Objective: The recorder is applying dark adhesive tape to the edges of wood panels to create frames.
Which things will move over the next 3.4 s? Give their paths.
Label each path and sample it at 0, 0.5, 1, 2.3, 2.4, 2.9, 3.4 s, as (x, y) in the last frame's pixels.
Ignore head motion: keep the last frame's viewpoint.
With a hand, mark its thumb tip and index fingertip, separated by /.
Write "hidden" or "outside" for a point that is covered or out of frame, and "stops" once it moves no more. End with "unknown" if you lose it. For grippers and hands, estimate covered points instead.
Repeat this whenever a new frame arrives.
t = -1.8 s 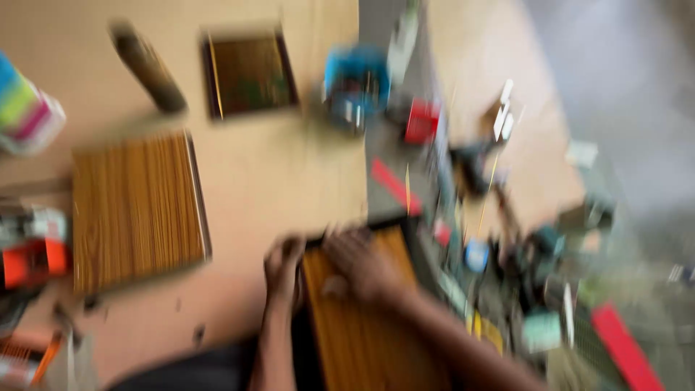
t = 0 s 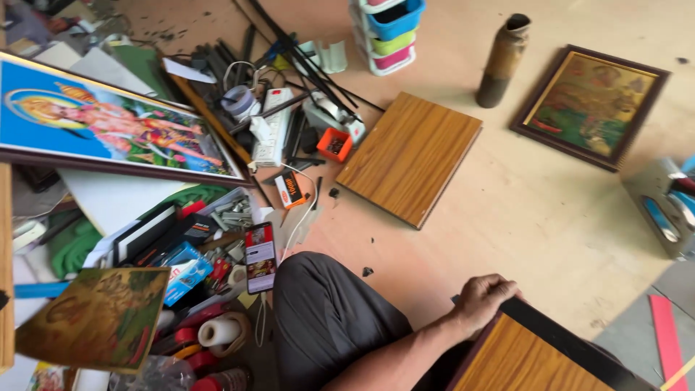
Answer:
wood-grain framed panel with black taped edges: (532, 367) (529, 362) outside outside stops
left hand: (513, 285)/(516, 297) (512, 282)/(517, 293) (579, 269)/(567, 265) outside outside outside outside

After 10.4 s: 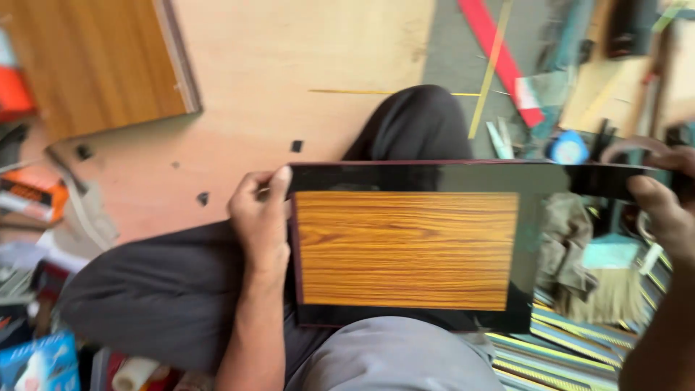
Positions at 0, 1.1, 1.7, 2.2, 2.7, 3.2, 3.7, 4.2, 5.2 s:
wood-grain framed panel with black taped edges: (405, 248) (404, 247) (401, 239) (419, 245) (401, 250) (400, 265) (408, 257) (392, 245) (396, 232)
yellow-handled scissors: (504, 150) (504, 150) (504, 150) (504, 150) (504, 150) (504, 150) (504, 150) (504, 150) (541, 232)
left hand: (284, 169)/(283, 176) (291, 167)/(292, 171) (289, 162)/(290, 169) (276, 162)/(292, 162) (291, 171)/(308, 165) (291, 190)/(305, 171) (312, 183)/(309, 175) (289, 167)/(287, 160) (582, 164)/(527, 153)

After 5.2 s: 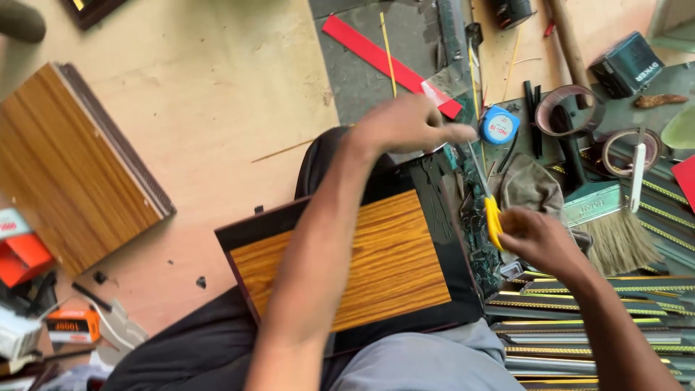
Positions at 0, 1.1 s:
roll of dark adhesive tape: (451, 154) (472, 122)
yellow-handled scissors: (490, 204) (455, 228)
left hand: (463, 144)/(420, 151) (464, 128)/(467, 127)
right hand: (497, 241)/(498, 231) (462, 271)/(460, 258)

